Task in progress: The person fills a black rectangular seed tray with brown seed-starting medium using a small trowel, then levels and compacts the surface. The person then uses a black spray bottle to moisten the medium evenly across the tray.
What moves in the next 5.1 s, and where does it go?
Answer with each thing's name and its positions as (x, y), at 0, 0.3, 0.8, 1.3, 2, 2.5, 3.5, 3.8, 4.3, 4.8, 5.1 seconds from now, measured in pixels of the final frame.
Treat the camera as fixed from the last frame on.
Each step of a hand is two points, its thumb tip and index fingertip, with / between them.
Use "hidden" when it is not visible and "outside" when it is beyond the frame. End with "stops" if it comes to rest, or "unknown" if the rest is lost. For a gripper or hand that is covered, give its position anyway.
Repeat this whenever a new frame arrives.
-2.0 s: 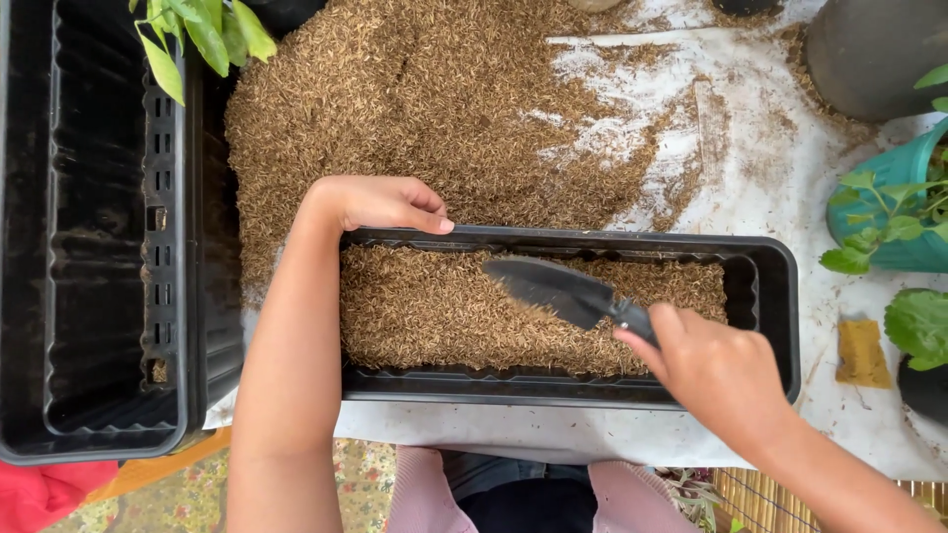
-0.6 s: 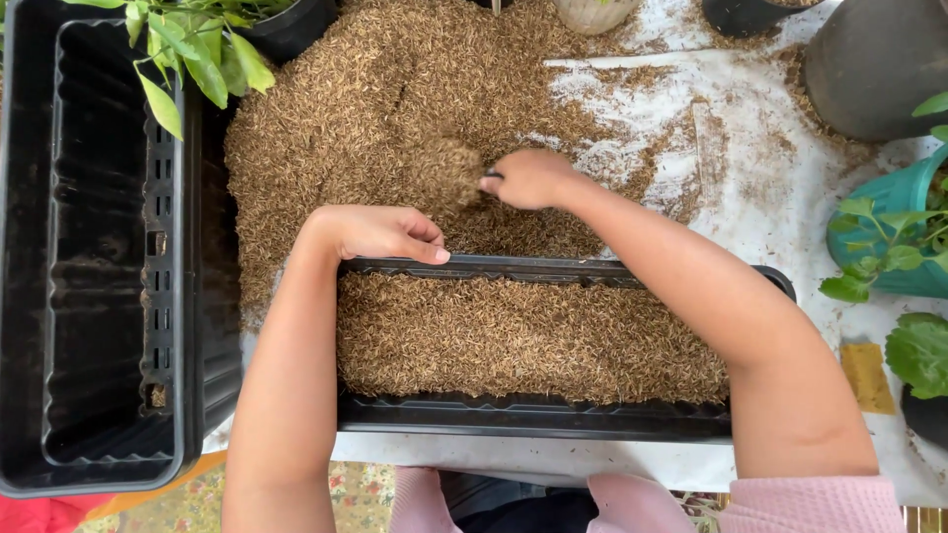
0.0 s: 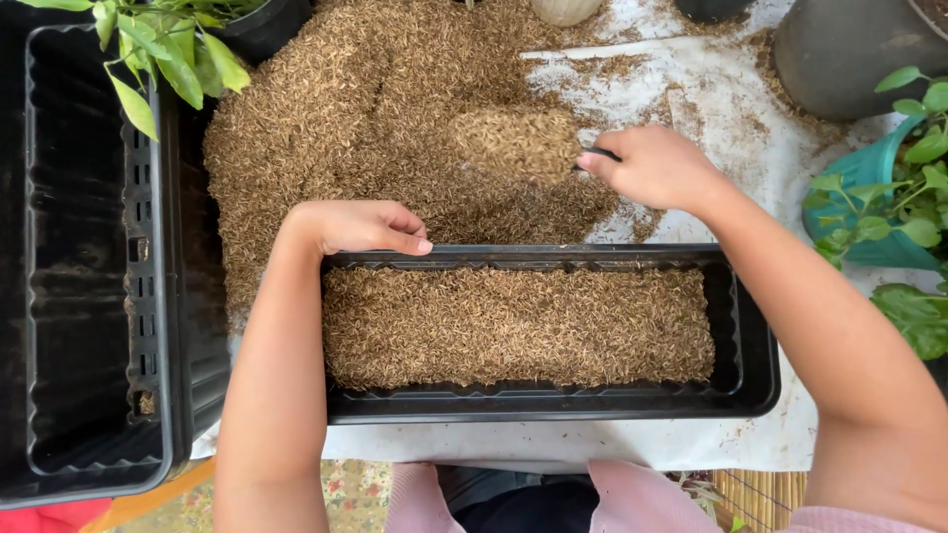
small black garden trowel: (560, 148) (605, 233) (622, 321) (665, 305) (692, 179) (606, 192) (483, 221) (497, 133) (556, 199) (575, 112) (664, 204)
right hand: (585, 154)/(598, 166) (633, 243)/(646, 245) (652, 336)/(675, 336) (713, 337)/(741, 332) (744, 200)/(779, 218) (645, 184)/(661, 180) (504, 204)/(533, 218) (525, 138)/(549, 169) (584, 186)/(614, 210) (606, 111)/(624, 141) (690, 189)/(719, 194)

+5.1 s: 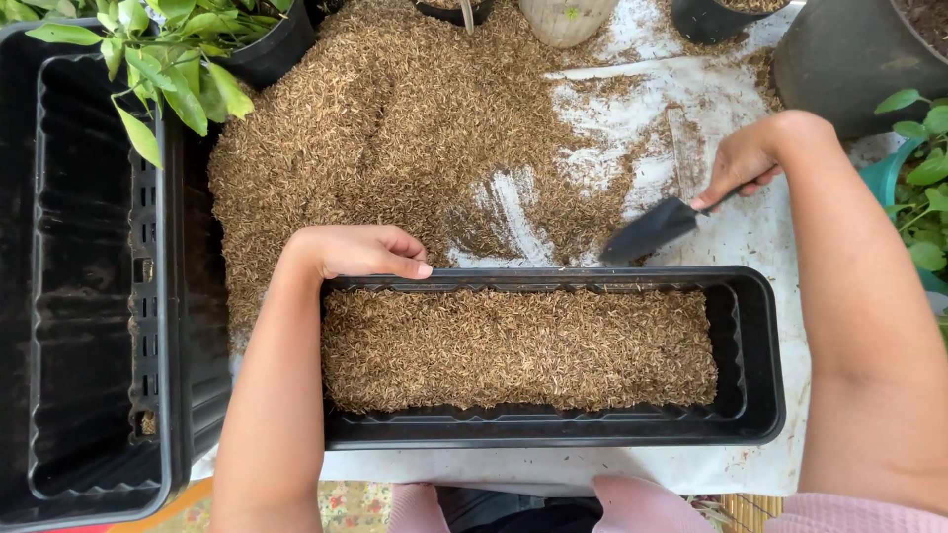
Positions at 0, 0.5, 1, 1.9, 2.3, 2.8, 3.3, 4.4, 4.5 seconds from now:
small black garden trowel: (667, 224) (575, 107) (593, 112) (543, 110) (641, 185) (750, 346) (747, 368) (479, 162) (488, 158)
right hand: (692, 209)/(722, 214) (598, 108)/(621, 103) (616, 111)/(656, 139) (566, 123)/(566, 118) (680, 205)/(675, 192) (805, 380)/(809, 350) (800, 408)/(821, 361) (504, 174)/(508, 170) (519, 167)/(524, 166)

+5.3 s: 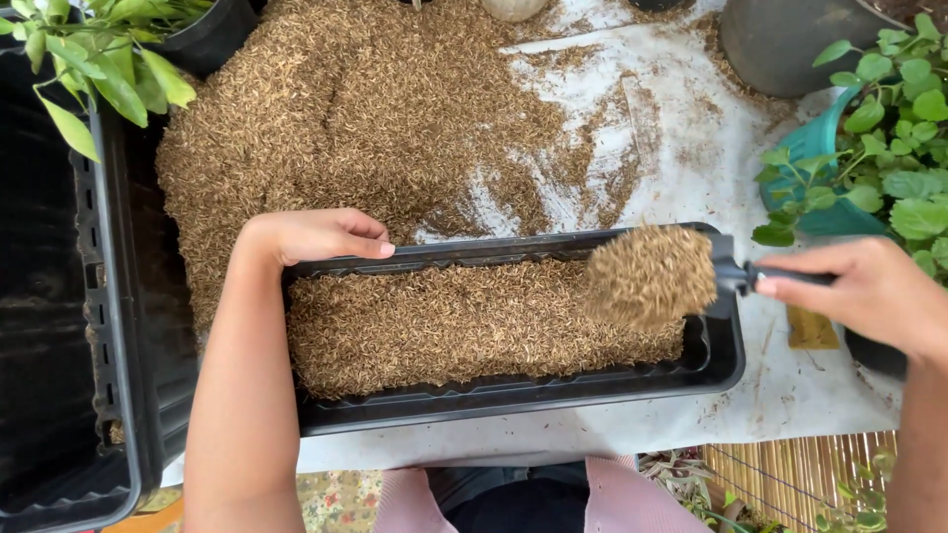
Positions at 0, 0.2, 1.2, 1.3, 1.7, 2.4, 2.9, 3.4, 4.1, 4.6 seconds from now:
small black garden trowel: (714, 274) (750, 294) (572, 101) (547, 82) (427, 114) (527, 126) (660, 285) (609, 312) (510, 257) (501, 130)
right hand: (768, 292)/(755, 265) (804, 320)/(809, 289) (600, 104)/(614, 102) (569, 89)/(584, 92) (438, 115)/(444, 118) (559, 128)/(558, 143) (702, 295)/(690, 277) (656, 324)/(651, 302) (569, 281)/(569, 250) (531, 130)/(541, 127)

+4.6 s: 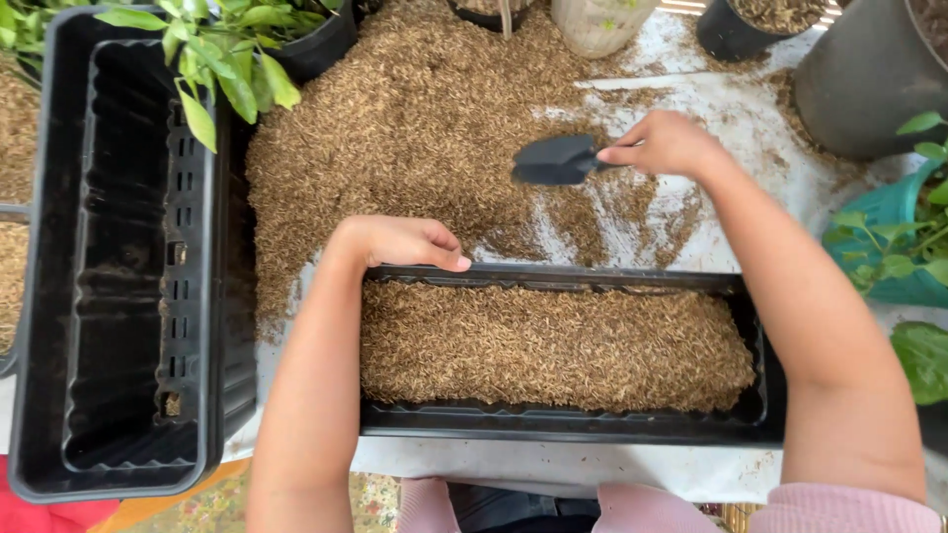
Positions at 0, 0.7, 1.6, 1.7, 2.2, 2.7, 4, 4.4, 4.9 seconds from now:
small black garden trowel: (572, 158) (506, 157) (542, 328) (515, 337) (489, 343) (578, 333) (603, 320) (575, 316) (459, 309)
left hand: (468, 257)/(450, 270) (469, 259)/(450, 270) (464, 249)/(465, 262) (459, 242)/(463, 254) (463, 249)/(467, 261) (459, 255)/(465, 264) (468, 259)/(448, 276) (469, 263)/(450, 281) (456, 261)/(446, 270)
right hand: (603, 162)/(611, 160) (522, 158)/(527, 157) (577, 331)/(572, 315) (546, 340)/(544, 328) (532, 344)/(533, 335) (634, 367)/(634, 331) (500, 319)/(480, 299) (475, 311)/(451, 293) (477, 338)/(459, 267)

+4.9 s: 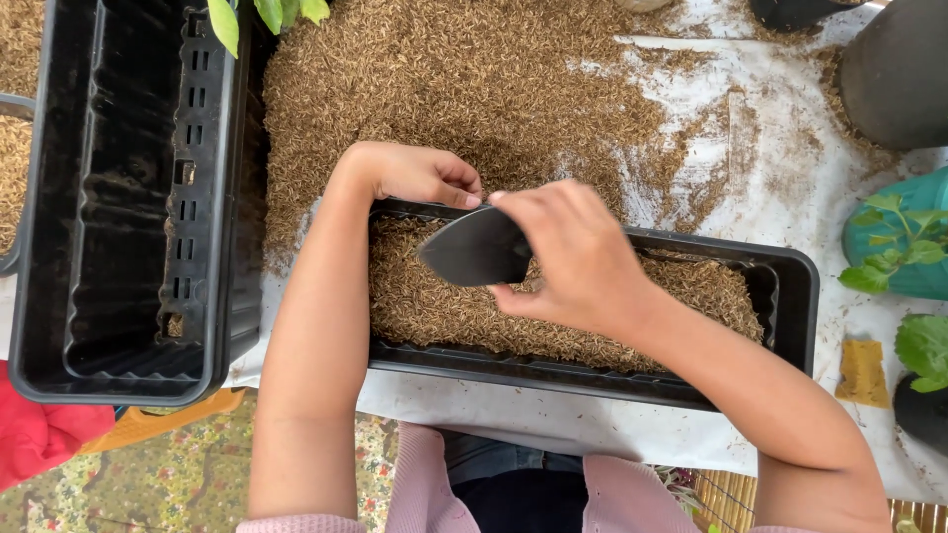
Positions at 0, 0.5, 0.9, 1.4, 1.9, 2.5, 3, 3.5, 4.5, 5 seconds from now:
small black garden trowel: (486, 247) (499, 243) (468, 234) (461, 234) (472, 233) (441, 278) (439, 299) (447, 303) (485, 319) (520, 306)
left hand: (481, 203)/(469, 212) (482, 201)/(477, 209) (484, 191)/(479, 209) (481, 190)/(475, 208) (485, 184)/(479, 205) (478, 201)/(475, 212) stops
right hand: (499, 280)/(493, 201) (466, 290)/(506, 201) (433, 281)/(469, 189) (429, 277)/(459, 192) (439, 285)/(473, 189) (421, 323)/(430, 239) (424, 351)/(424, 259) (431, 352)/(433, 264) (474, 373)/(470, 279) (500, 352)/(516, 267)

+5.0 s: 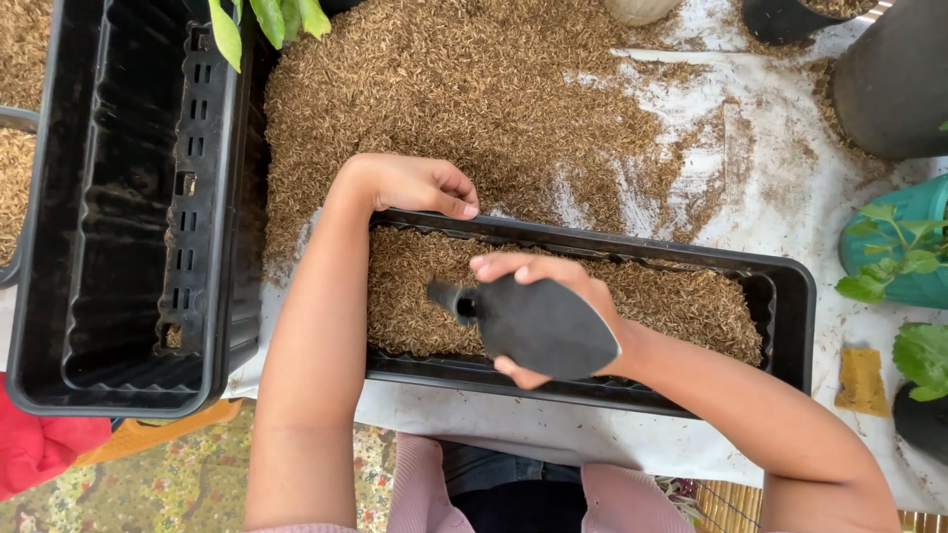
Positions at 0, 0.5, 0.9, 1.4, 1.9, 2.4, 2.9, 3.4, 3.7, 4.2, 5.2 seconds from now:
small black garden trowel: (518, 320) (508, 277) (531, 285) (559, 288) (591, 265) (540, 277) (516, 301) (535, 323) (560, 338) (556, 350) (599, 352)
right hand: (498, 366)/(514, 281) (479, 314)/(505, 242) (502, 323)/(531, 249) (525, 324)/(555, 248) (557, 304)/(591, 217) (504, 316)/(541, 241) (495, 350)/(513, 263) (523, 370)/(524, 281) (539, 383)/(550, 302) (539, 394)/(544, 315) (586, 399)/(595, 313)

